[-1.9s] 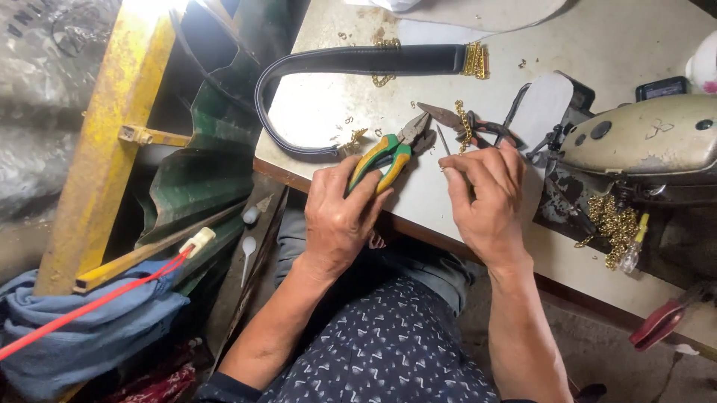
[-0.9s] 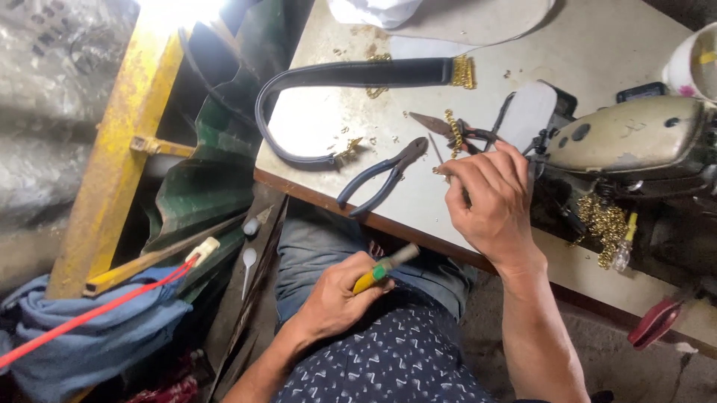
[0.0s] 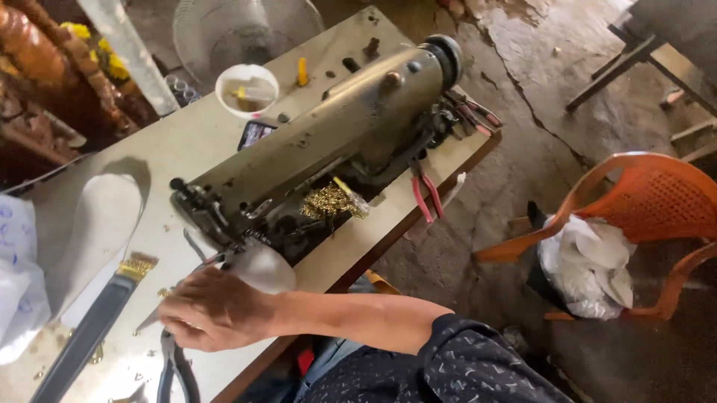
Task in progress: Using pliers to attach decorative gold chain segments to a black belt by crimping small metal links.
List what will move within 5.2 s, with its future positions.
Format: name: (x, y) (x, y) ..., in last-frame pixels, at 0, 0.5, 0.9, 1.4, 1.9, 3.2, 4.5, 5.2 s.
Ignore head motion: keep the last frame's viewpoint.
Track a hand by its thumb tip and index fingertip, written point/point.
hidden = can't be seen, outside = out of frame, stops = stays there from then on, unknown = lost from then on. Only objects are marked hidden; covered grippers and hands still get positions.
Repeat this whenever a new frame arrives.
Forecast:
short gold chain segment: (166, 315) (162, 319) (159, 323) (115, 347) outside outside outside outside
right hand: (171, 322)/(176, 324) (153, 297)/(130, 296) (180, 318)/(169, 320) (142, 365)/(127, 354) outside outside outside outside

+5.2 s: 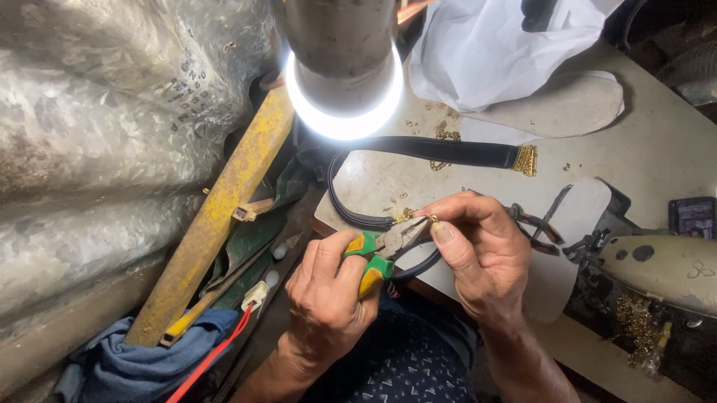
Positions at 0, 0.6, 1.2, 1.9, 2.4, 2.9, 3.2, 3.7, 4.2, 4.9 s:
green and yellow handled pliers: (378, 252) (368, 241) (367, 240) (374, 242) (379, 248) (386, 258) (392, 262) (403, 260) (404, 266) (405, 265)
short gold chain segment: (431, 218) (425, 212) (420, 214) (446, 216) (438, 223) (440, 226) (440, 231) (449, 233) (451, 244) (453, 249)
left hand: (376, 257)/(360, 265) (359, 246)/(350, 253) (366, 254)/(362, 254) (366, 254)/(365, 252) (371, 259)/(371, 256) (399, 275)/(388, 273) (407, 279)/(401, 279) (403, 276)/(387, 259) (416, 287)/(404, 274) (420, 283)/(406, 280)
right hand: (439, 226)/(438, 215) (435, 222)/(431, 214) (427, 216)/(429, 208) (449, 221)/(443, 222) (445, 231)/(445, 220) (448, 235)/(455, 229) (451, 241)/(456, 233) (470, 256)/(469, 241) (472, 259)/(472, 255) (471, 251)/(472, 246)

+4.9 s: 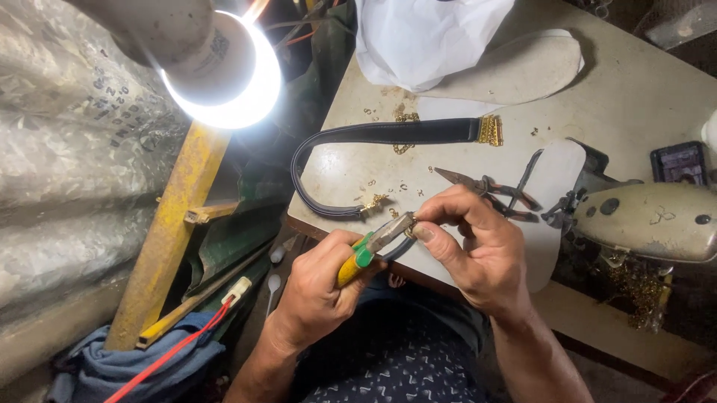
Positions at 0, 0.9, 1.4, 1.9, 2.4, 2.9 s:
green and yellow handled pliers: (365, 249) (360, 267) (353, 280) (360, 282) (354, 277) (350, 270)
short gold chain segment: (408, 226) (396, 217) (398, 221) (399, 221) (396, 218) (394, 215)
black smartphone: (678, 165) (678, 165) (692, 162) (639, 260) (647, 273) (647, 273)
left hand: (381, 264)/(368, 262) (376, 276)/(374, 278) (371, 292)/(366, 294) (378, 293)/(373, 291) (373, 289)/(365, 290) (369, 280)/(366, 276)
right hand: (422, 225)/(423, 220) (643, 291)/(670, 287) (656, 242)/(663, 257) (623, 247)/(643, 283) (620, 298)/(668, 300) (616, 295)/(658, 293)

